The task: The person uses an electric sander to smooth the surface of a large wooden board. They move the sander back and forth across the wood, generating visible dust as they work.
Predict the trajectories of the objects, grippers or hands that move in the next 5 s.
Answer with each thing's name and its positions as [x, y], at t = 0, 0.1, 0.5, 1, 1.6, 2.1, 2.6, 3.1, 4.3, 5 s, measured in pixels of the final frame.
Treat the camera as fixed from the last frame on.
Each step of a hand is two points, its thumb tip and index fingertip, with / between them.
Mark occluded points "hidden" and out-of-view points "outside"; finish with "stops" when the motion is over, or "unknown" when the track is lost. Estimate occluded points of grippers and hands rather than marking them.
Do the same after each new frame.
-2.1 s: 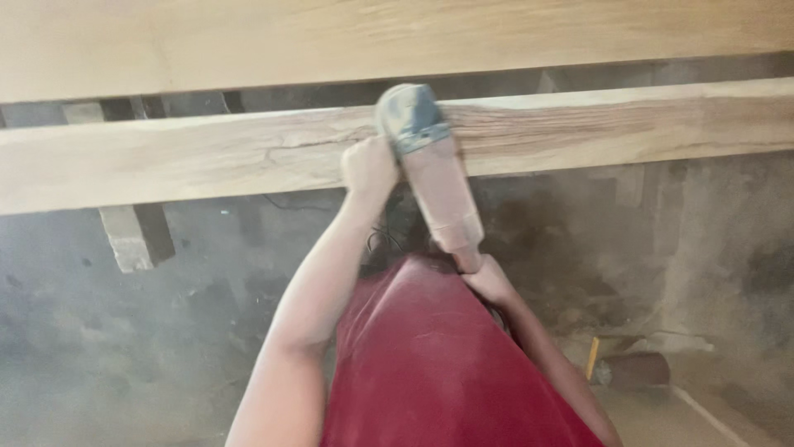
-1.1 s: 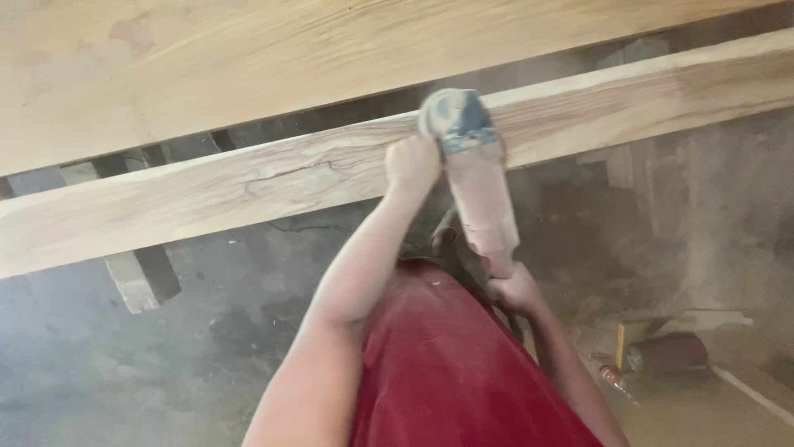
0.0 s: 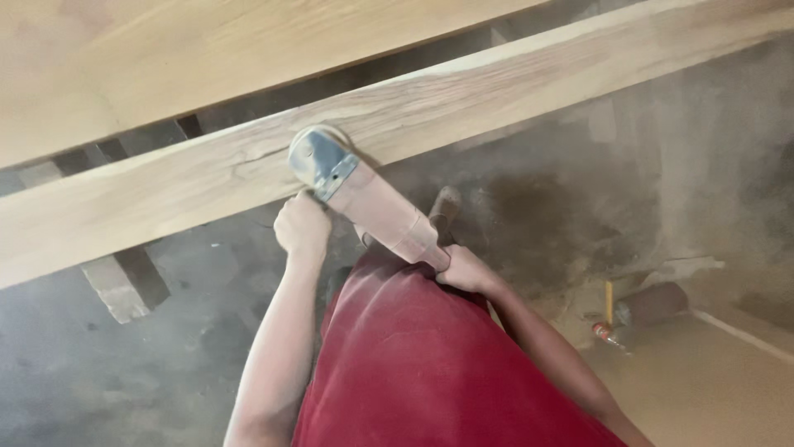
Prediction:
dusty electric disc sander: [367, 200] [364, 202] [402, 194] [460, 163] [399, 190] [439, 185] [502, 156] [510, 148] [384, 172] [464, 163]
left hand: [319, 204]/[313, 201] [321, 210]/[306, 210] [349, 192]/[347, 196] [403, 140]/[405, 145] [350, 183]/[346, 192] [382, 176]/[380, 181] [444, 137]/[446, 143] [456, 123]/[458, 128] [325, 173]/[325, 179] [405, 144]/[403, 149]
right hand: [438, 276]/[433, 264] [437, 279]/[430, 263] [458, 280]/[456, 271] [491, 267]/[488, 266] [462, 276]/[462, 269] [489, 273]/[488, 266] [534, 256]/[534, 251] [527, 257]/[524, 250] [452, 255]/[454, 254] [505, 263]/[506, 259]

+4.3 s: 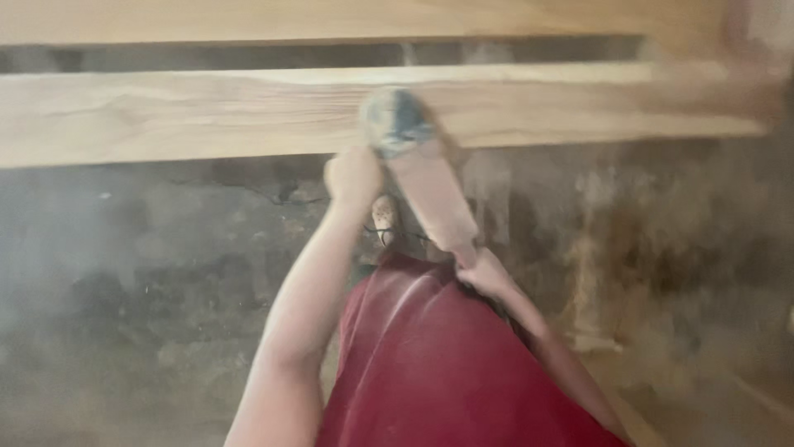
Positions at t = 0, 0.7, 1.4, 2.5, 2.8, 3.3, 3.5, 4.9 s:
dusty electric disc sander: [423, 176] [496, 191] [507, 194] [407, 178] [402, 190] [457, 181] [424, 175] [574, 176]
left hand: [371, 160]/[367, 166] [452, 157]/[447, 161] [463, 158]/[463, 164] [353, 162]/[352, 167] [355, 175]/[352, 181] [406, 152]/[403, 156] [379, 162]/[374, 164] [533, 130]/[531, 133]
right hand: [461, 272]/[463, 271] [505, 293]/[505, 290] [501, 291]/[502, 289] [445, 277]/[445, 278] [446, 282]/[449, 278] [473, 282]/[474, 279] [459, 279]/[460, 278] [555, 285]/[552, 280]

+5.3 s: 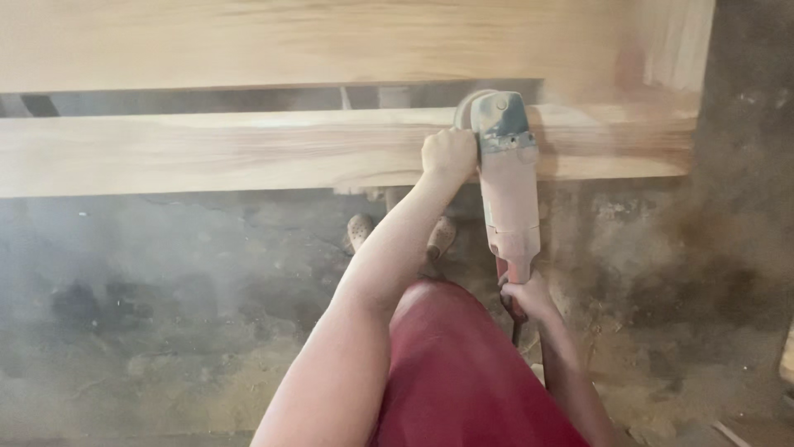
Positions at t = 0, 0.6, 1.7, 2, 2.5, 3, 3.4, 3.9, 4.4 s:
dusty electric disc sander: [509, 184] [460, 178] [446, 191] [459, 197] [494, 202] [512, 193] [496, 191] [477, 193] [423, 195]
left hand: [467, 151]/[465, 153] [415, 142]/[414, 145] [404, 162]/[397, 165] [419, 169]/[413, 171] [459, 165]/[451, 168] [474, 154]/[473, 159] [457, 155]/[455, 159] [439, 157]/[436, 160] [389, 169]/[382, 173]
right hand: [506, 290]/[503, 285] [465, 283]/[464, 281] [460, 293]/[463, 294] [468, 303]/[469, 301] [488, 307]/[490, 303] [499, 300]/[497, 296] [488, 297]/[485, 294] [476, 296]/[475, 294] [445, 295]/[447, 296]

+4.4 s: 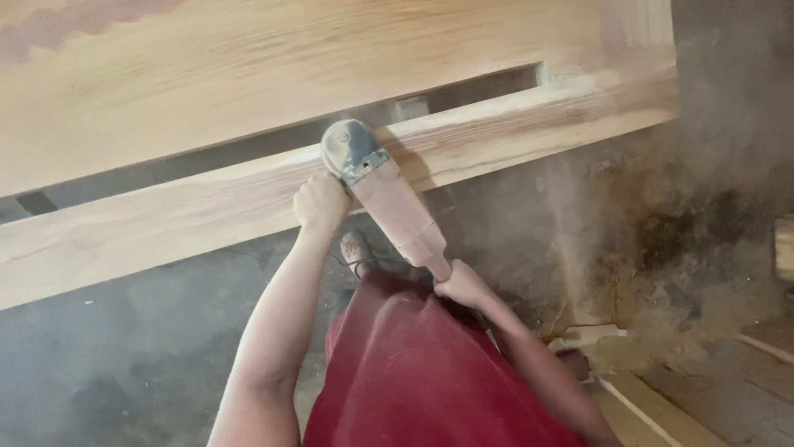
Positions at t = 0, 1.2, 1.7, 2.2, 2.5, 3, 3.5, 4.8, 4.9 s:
dusty electric disc sander: [385, 199] [482, 183] [496, 173] [429, 192] [404, 199] [361, 217] [421, 205] [381, 212] [364, 218]
left hand: [340, 186]/[335, 192] [435, 162]/[433, 163] [452, 144]/[452, 149] [376, 174]/[376, 176] [350, 185]/[350, 188] [312, 210]/[311, 215] [372, 190]/[372, 196] [323, 199]/[324, 203] [312, 210]/[310, 214]
right hand: [439, 288]/[442, 288] [505, 284]/[505, 280] [510, 282]/[506, 278] [461, 286]/[460, 280] [440, 289]/[444, 289] [427, 300]/[429, 296] [466, 295]/[465, 291] [423, 297]/[428, 292] [418, 304]/[420, 302]

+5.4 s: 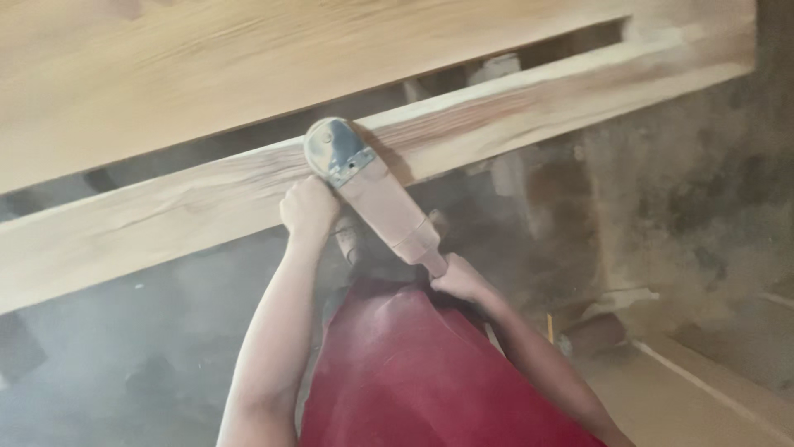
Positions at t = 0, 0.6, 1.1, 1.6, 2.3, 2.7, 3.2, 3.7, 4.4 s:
dusty electric disc sander: [375, 196] [454, 176] [490, 169] [410, 179] [472, 163] [511, 153] [512, 151] [450, 158] [514, 163]
left hand: [323, 191]/[321, 194] [403, 150]/[396, 153] [441, 141]/[436, 142] [373, 176]/[360, 179] [424, 146]/[418, 153] [459, 127]/[458, 132] [456, 128]/[457, 133] [402, 153]/[399, 157] [466, 139]/[461, 144]
right hand: [435, 283]/[436, 282] [490, 271]/[492, 267] [514, 270]/[514, 270] [467, 268]/[469, 262] [506, 256]/[505, 246] [542, 252]/[539, 246] [538, 253]/[534, 250] [503, 249]/[504, 242] [540, 262]/[540, 254]

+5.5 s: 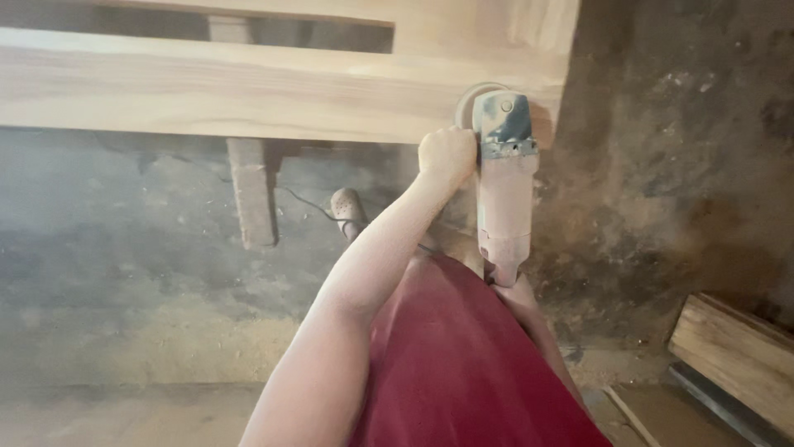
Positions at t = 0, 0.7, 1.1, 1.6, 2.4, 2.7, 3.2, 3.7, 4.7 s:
dusty electric disc sander: [505, 184] [477, 182] [420, 163] [456, 184] [518, 175] [523, 173] [469, 162] [490, 173] [526, 161]
left hand: [464, 146]/[463, 151] [436, 146]/[434, 150] [372, 141]/[369, 151] [418, 162]/[409, 166] [483, 131]/[475, 138] [482, 132]/[477, 135] [426, 129]/[421, 135] [458, 139]/[450, 141] [487, 126]/[482, 125]
right hand: [488, 284]/[491, 271] [470, 284]/[472, 282] [445, 266]/[446, 263] [470, 288]/[472, 282] [501, 282]/[501, 275] [502, 283]/[499, 279] [472, 270]/[472, 266] [485, 281]/[489, 269] [505, 278]/[511, 283]

